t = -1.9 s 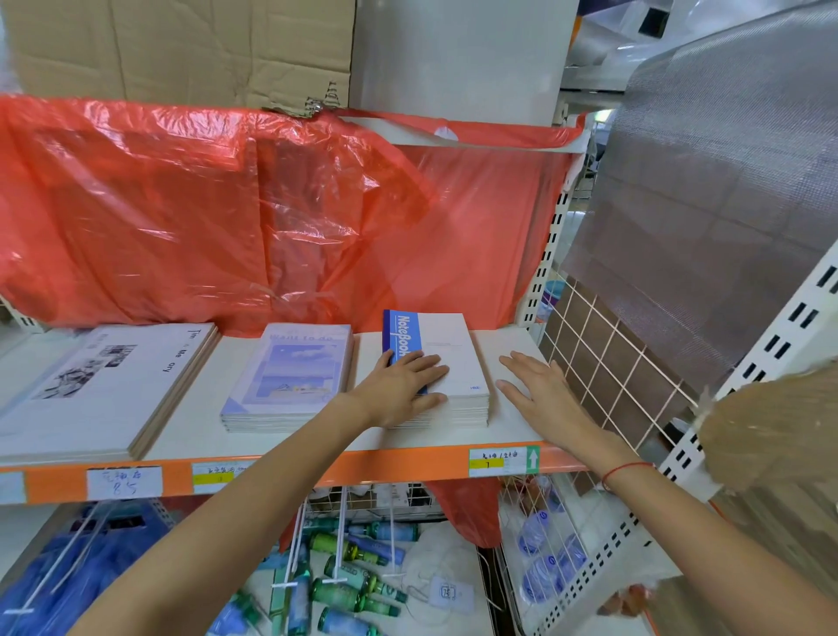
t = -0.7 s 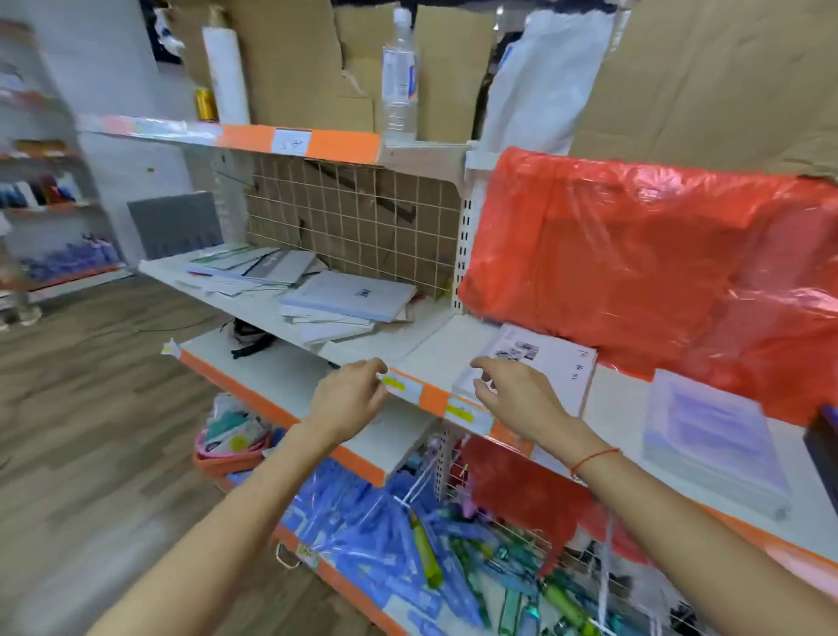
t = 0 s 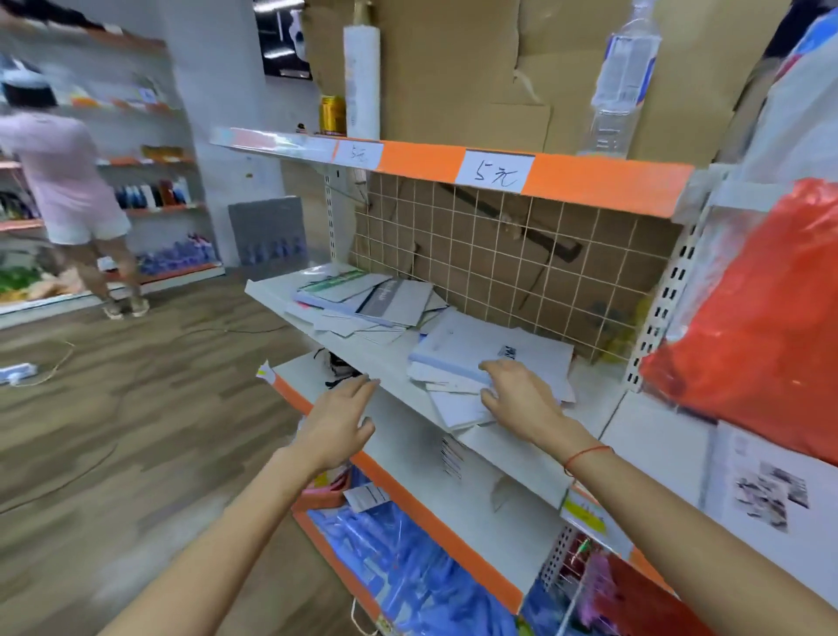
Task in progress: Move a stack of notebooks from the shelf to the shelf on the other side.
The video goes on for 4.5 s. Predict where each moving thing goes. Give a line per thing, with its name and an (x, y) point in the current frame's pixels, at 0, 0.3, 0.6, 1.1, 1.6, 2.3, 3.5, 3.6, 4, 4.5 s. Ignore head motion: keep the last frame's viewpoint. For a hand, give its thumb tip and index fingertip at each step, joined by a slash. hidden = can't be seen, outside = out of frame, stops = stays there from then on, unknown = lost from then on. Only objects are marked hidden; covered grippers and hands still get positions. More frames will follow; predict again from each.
large white Time Memory notebook: (495, 351) (495, 351) (495, 351) (494, 346) (497, 344) (516, 304) (496, 356) (497, 356) (503, 336) (652, 372)
gray-striped notebook: (397, 300) (397, 300) (397, 300) (398, 300) (399, 304) (389, 302) (392, 307) (391, 306) (395, 294) (476, 307)
left hand: (370, 416)/(375, 377) (357, 356)/(363, 330) (359, 327)/(367, 317) (381, 316)/(386, 299) (379, 320)/(397, 303) (364, 316)/(391, 305) (358, 323)/(391, 306) (359, 326)/(390, 305) (369, 312)/(396, 284) (437, 340)/(468, 311)
right hand: (486, 384)/(484, 363) (460, 368)/(470, 346) (449, 363)/(468, 345) (467, 355)/(466, 349) (476, 382)/(468, 352) (510, 275)/(490, 277) (495, 382)/(474, 349) (497, 387)/(475, 348) (514, 382)/(492, 327) (686, 438)/(652, 386)

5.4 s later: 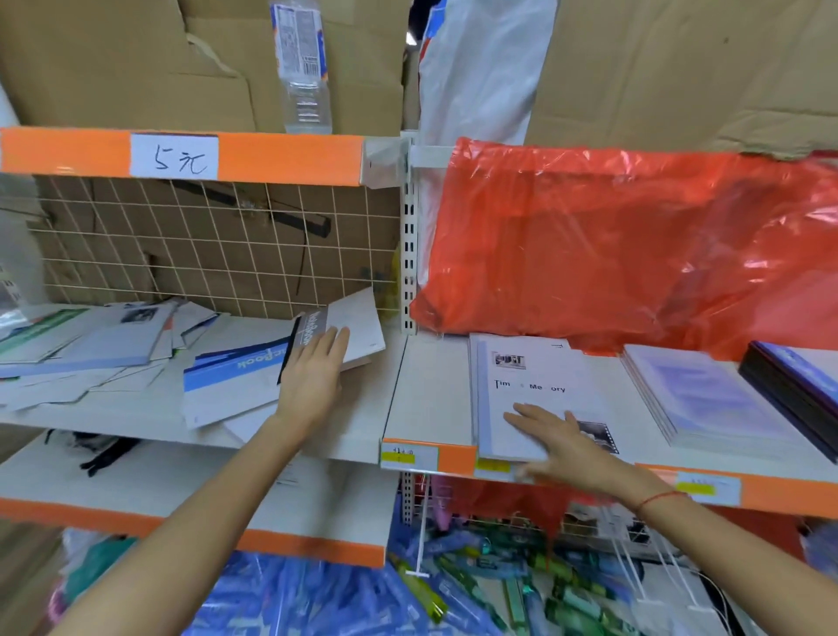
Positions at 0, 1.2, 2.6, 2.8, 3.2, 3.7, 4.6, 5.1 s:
gray-striped notebook: (335, 334) (369, 344) (389, 343) (407, 339) (486, 318) (720, 340) outside outside
left hand: (312, 396)/(333, 349) (334, 401)/(365, 355) (353, 402)/(383, 356) (364, 399)/(396, 356) (462, 351)/(480, 325) (673, 387)/(714, 350) outside outside
right hand: (510, 472)/(503, 410) (506, 443)/(495, 394) (502, 437)/(496, 393) (505, 437)/(496, 395) (598, 406)/(591, 369) outside/(831, 377) outside outside

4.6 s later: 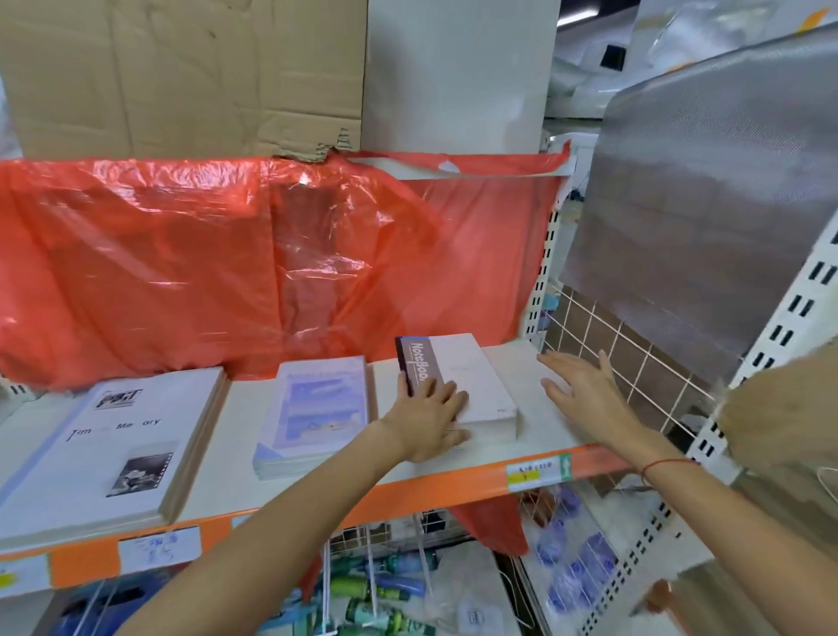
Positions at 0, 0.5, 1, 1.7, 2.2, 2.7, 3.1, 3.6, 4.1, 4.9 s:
left hand: (462, 428)/(459, 389) (462, 411)/(464, 382) (463, 412)/(464, 381) (465, 412)/(465, 381) (463, 411)/(464, 382) (448, 394)/(444, 365) (259, 427)/(261, 406) outside outside outside
right hand: (545, 376)/(539, 349) (536, 380)/(531, 355) (534, 384)/(529, 359) (530, 387)/(525, 360) (529, 390)/(522, 363) (509, 385)/(500, 362) (373, 388)/(362, 374) outside outside outside

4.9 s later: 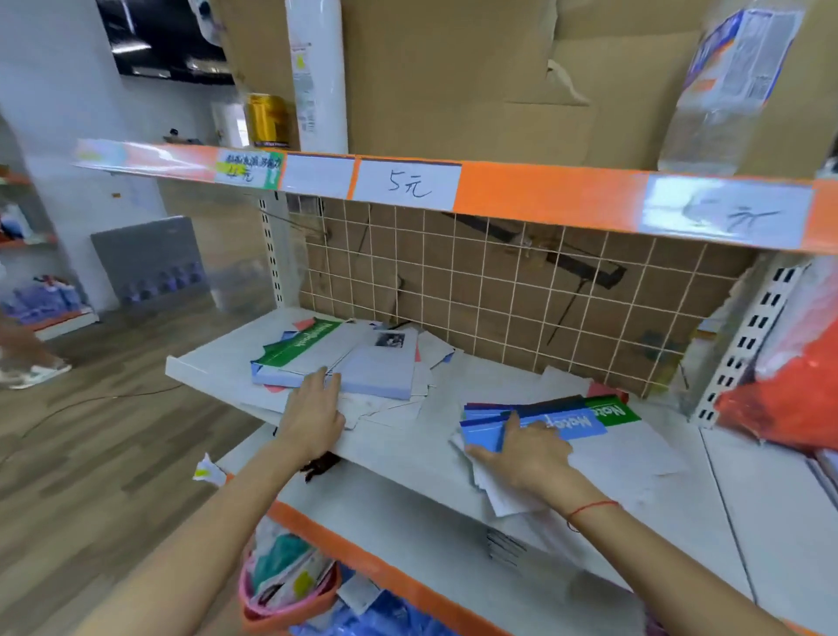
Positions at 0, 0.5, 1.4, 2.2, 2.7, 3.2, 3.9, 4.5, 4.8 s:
green-striped notebook: (312, 346) (312, 344) (349, 360) (413, 372) (656, 437) outside outside outside outside
blue-striped notebook: (557, 439) (536, 441) (534, 442) (587, 450) outside hidden hidden hidden hidden
left hand: (336, 408)/(336, 372) (324, 385)/(326, 337) (323, 389)/(368, 362) (367, 410)/(412, 384) (577, 469)/(653, 447) outside outside outside outside
right hand: (466, 442)/(518, 408) (461, 454)/(510, 409) (499, 468)/(488, 420) (597, 507)/(573, 453) outside unknown

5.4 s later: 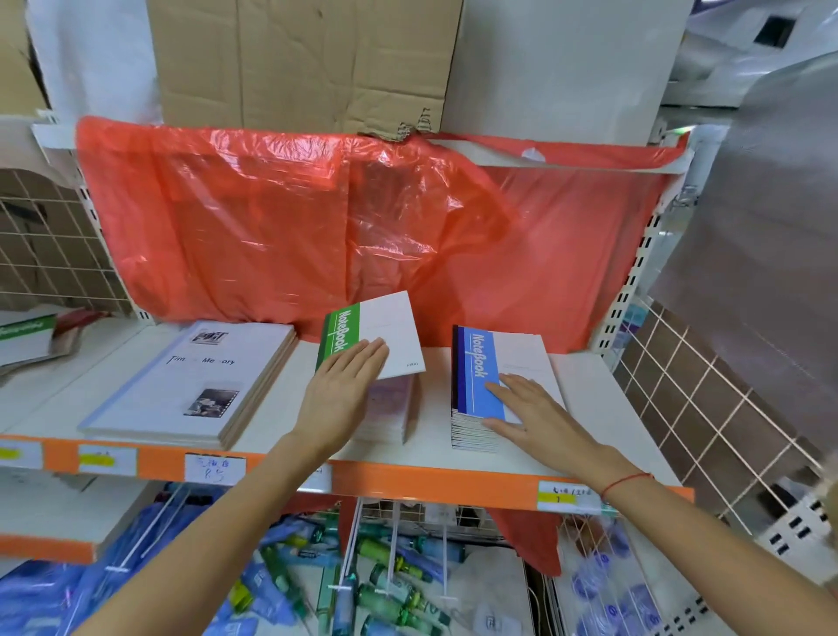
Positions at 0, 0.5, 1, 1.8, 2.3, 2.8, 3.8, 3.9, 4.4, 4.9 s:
green-striped notebook: (372, 338) (372, 337) (377, 340) (381, 337) (468, 337) (496, 374) (495, 362) stops
left hand: (355, 380)/(377, 352) (355, 383)/(378, 350) (363, 379)/(386, 348) (361, 389)/(386, 351) (444, 375)/(474, 356) (511, 417)/(513, 380) (523, 414)/(517, 383) (521, 414)/(516, 384) (519, 409)/(519, 373) (370, 387)/(364, 374)
right hand: (483, 416)/(485, 376) (485, 413)/(481, 377) (478, 412)/(480, 375) (478, 412)/(478, 375) (554, 373)/(558, 349) (587, 381)/(593, 349) (581, 395)/(585, 365) (580, 397)/(584, 366) (569, 393)/(571, 361) (465, 377)/(466, 344)

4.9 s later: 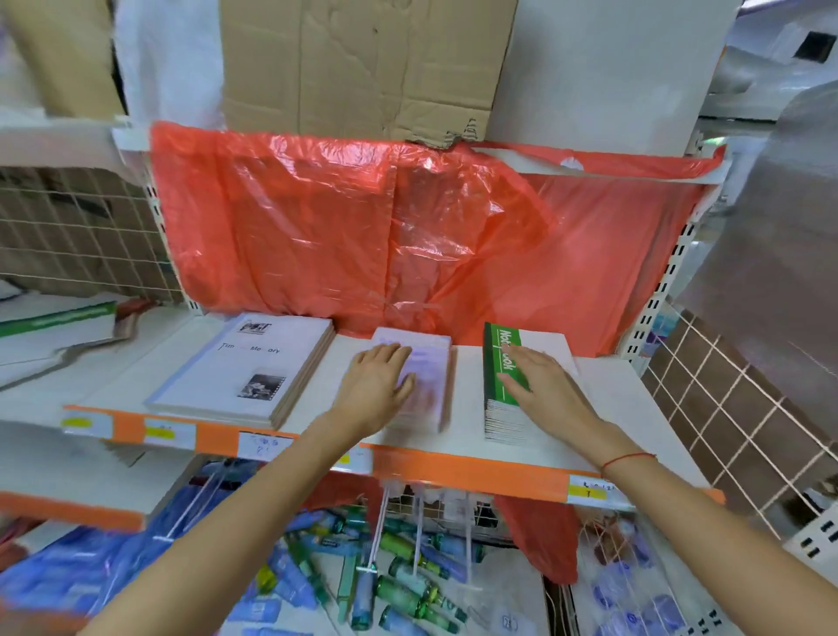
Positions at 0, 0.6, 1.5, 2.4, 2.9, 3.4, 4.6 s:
green-striped notebook: (55, 328) (55, 328) (55, 328) (66, 337) (51, 337) (32, 352) (64, 320)
left hand: (410, 377)/(402, 366) outside/(5, 418) outside outside outside outside outside
right hand: (500, 372)/(500, 340) (155, 378)/(153, 347) outside outside/(27, 319) outside/(10, 320) outside (2, 345)/outside

